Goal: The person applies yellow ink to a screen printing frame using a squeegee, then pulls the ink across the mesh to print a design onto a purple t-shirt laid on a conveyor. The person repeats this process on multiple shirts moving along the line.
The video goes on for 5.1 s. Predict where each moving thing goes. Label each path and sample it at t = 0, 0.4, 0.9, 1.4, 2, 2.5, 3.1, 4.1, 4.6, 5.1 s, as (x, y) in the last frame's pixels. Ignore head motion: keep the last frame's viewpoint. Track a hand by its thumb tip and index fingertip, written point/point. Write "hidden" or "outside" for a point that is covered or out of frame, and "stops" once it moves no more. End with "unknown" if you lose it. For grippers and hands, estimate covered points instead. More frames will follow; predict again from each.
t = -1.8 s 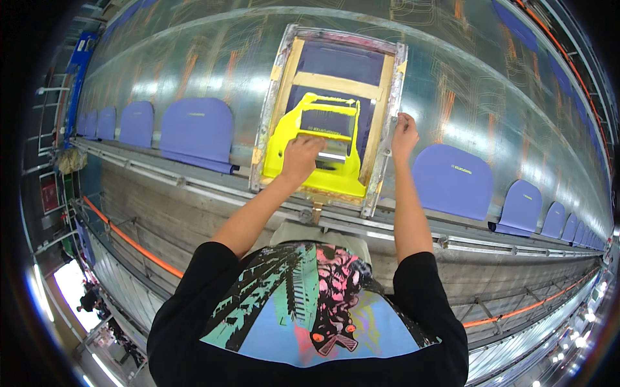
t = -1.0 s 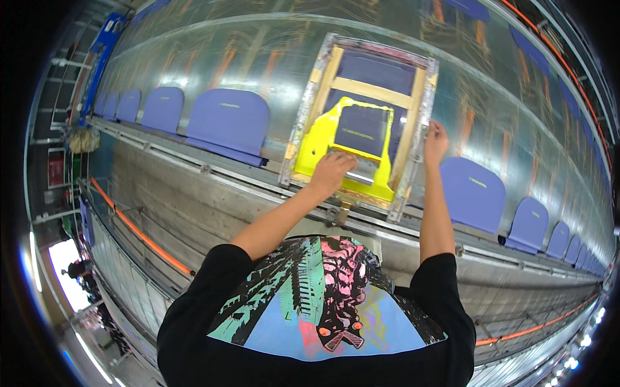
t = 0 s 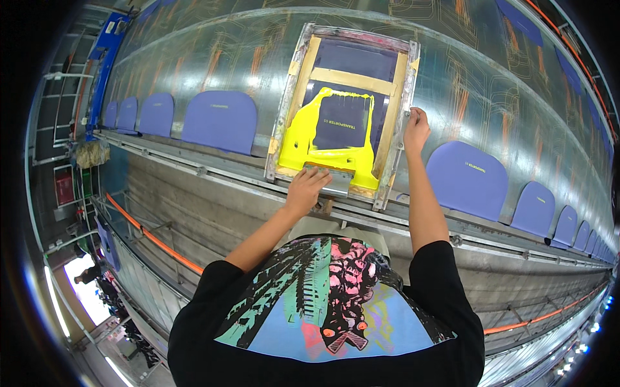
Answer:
screen printing frame with yellow ink: (347, 109) (339, 114) (344, 112) (353, 113) (315, 96) (252, 108) (275, 108) (313, 132) (295, 115) (296, 111)
metal-handled squeegee: (329, 178) (340, 111) (342, 108) (345, 158) (308, 148) (246, 174) (270, 151) (304, 181) (288, 165) (291, 128)
left hand: (318, 185)/(330, 174) (327, 115)/(337, 109) (328, 111)/(340, 106) (336, 163)/(346, 155) (295, 162)/(308, 147) (234, 183)/(243, 168) (255, 158)/(266, 148) (293, 188)/(301, 177) (278, 176)/(286, 163) (278, 133)/(288, 127)
right hand: (414, 112)/(414, 111) (409, 115)/(408, 115) (412, 115)/(411, 115) (423, 112)/(422, 110) (385, 95)/(383, 92) (315, 82)/(314, 81) (342, 94)/(340, 93) (375, 123)/(376, 121) (354, 110)/(355, 108) (357, 105)/(357, 104)

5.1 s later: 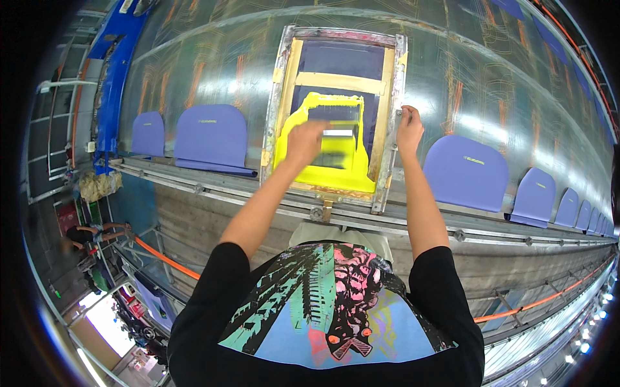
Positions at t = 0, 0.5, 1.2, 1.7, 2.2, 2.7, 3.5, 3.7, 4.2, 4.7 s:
screen printing frame with yellow ink: (336, 110) (347, 113) (329, 135) (305, 126) (307, 127) (303, 126) (313, 127) (305, 123) (247, 118) (251, 115)
metal-handled squeegee: (333, 130) (340, 156) (323, 179) (297, 172) (295, 181) (298, 153) (305, 171) (298, 168) (242, 159) (246, 132)
left hand: (318, 135)/(330, 128) (328, 155)/(341, 148) (312, 187)/(323, 176) (288, 179)/(296, 169) (286, 186)/(294, 177) (288, 154)/(297, 150) (296, 173)/(303, 165) (287, 177)/(295, 165) (234, 167)/(240, 156) (234, 138)/(243, 132)
right hand: (406, 109)/(405, 108) (414, 115)/(413, 114) (391, 126)/(392, 124) (361, 126)/(361, 124) (365, 126)/(366, 124) (362, 127)/(362, 125) (373, 121)/(373, 119) (363, 115)/(365, 113) (297, 111)/(298, 109) (301, 112)/(303, 111)

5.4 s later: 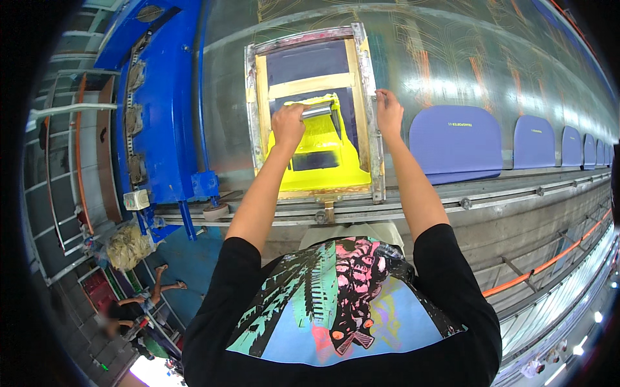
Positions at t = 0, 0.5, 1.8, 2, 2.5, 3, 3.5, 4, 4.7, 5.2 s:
screen printing frame with yellow ink: (312, 111) (315, 105) (609, 235) (610, 230) (608, 223) (603, 232) (590, 262) (576, 293) (547, 324) (525, 331)
metal-handled squeegee: (312, 110) (319, 157) hidden hidden (610, 190) (606, 199) (602, 234) (589, 271) (561, 317) (533, 336)
left hand: (298, 118)/(309, 110) (307, 164)/(314, 154) unknown
right hand: (381, 92)/(381, 90) (379, 85)/(379, 83) (598, 234)/(596, 237) (598, 233)/(597, 235) (597, 238)/(596, 239) (594, 247)/(593, 252) (579, 265)/(576, 269) (567, 294)/(563, 299) (546, 308)/(541, 310) (532, 301)/(529, 302)

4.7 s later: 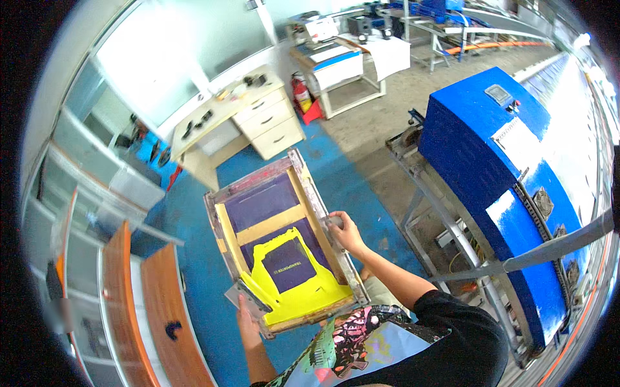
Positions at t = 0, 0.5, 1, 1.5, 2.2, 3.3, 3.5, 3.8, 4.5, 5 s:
screen printing frame with yellow ink: (281, 244) (308, 194) (367, 156) (409, 128) (458, 121) (539, 158) (534, 160) (538, 157) (545, 165) (542, 165)
metal-handled squeegee: (250, 297) (262, 235) (306, 168) (351, 130) (407, 108) (518, 117) (514, 123) (513, 120) (543, 151) (513, 150)
left hand: (239, 297)/(248, 292) (254, 233)/(262, 234) (307, 159)/(309, 165) (343, 120)/(345, 128) (405, 97)/(405, 106) (520, 112)/(514, 122) (518, 115)/(513, 125) (516, 113)/(512, 122) (533, 153)/(541, 147) (507, 143)/(517, 151)
right hand: (330, 226)/(332, 216) (365, 191)/(367, 185) (423, 185)/(427, 181) (444, 162)/(450, 160) (486, 155)/(490, 155) (553, 212)/(553, 216) (553, 212)/(552, 215) (555, 206)/(554, 209) (562, 212)/(561, 215) (560, 213)/(558, 214)

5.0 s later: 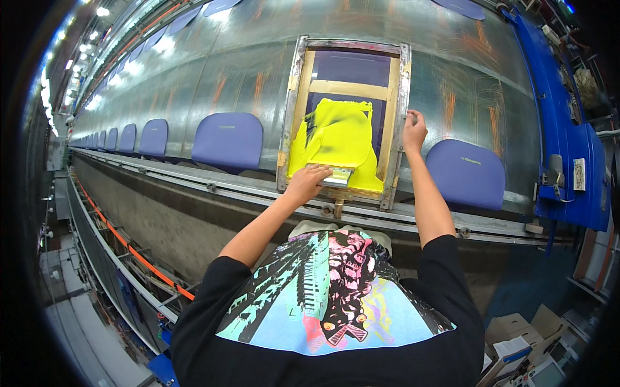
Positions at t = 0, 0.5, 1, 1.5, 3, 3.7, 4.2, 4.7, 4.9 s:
screen printing frame with yellow ink: (346, 118) (336, 115) (332, 116) (333, 109) (447, 134) (434, 123) (435, 110) (443, 109) (442, 111)
metal-handled squeegee: (330, 175) (330, 124) (323, 153) (328, 136) (447, 201) (427, 195) (444, 109) stops
left hand: (320, 182)/(332, 170) (317, 128)/(327, 120) (315, 152)/(326, 148) (316, 140)/(327, 136) (433, 208)/(449, 196) (412, 203)/(430, 191) (432, 112)/(442, 108) (437, 108)/(447, 104) (435, 112)/(445, 109)
right hand: (411, 113)/(409, 112) (399, 111)/(398, 108) (395, 112)/(393, 110) (397, 108)/(396, 106) (510, 137)/(507, 133) (488, 127)/(485, 124) (488, 113)/(485, 111) (497, 115)/(494, 113) (495, 117)/(492, 115)

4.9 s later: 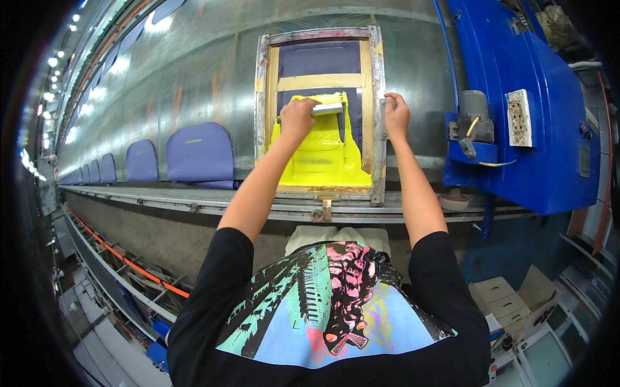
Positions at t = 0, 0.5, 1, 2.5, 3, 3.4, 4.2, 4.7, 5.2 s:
screen printing frame with yellow ink: (321, 110) (270, 159) (267, 148) (246, 141) (251, 136) (246, 139) (249, 135) (195, 127) (208, 93)
metal-handled squeegee: (323, 107) (259, 215) (249, 194) (235, 163) (238, 175) (242, 156) (233, 181) (180, 167) (192, 122)
left hand: (308, 115)/(320, 108) (250, 221)/(258, 211) (240, 198)/(247, 190) (224, 165)/(232, 159) (227, 174)/(236, 172) (231, 158)/(239, 155) (225, 188)/(232, 178) (174, 175)/(176, 164) (187, 129)/(192, 120)
right hand: (390, 100)/(388, 98) (326, 148)/(326, 143) (314, 133)/(314, 130) (305, 143)/(306, 140) (311, 140)/(312, 136) (305, 141)/(306, 137) (294, 136)/(295, 133) (234, 110)/(235, 107) (246, 75)/(248, 74)

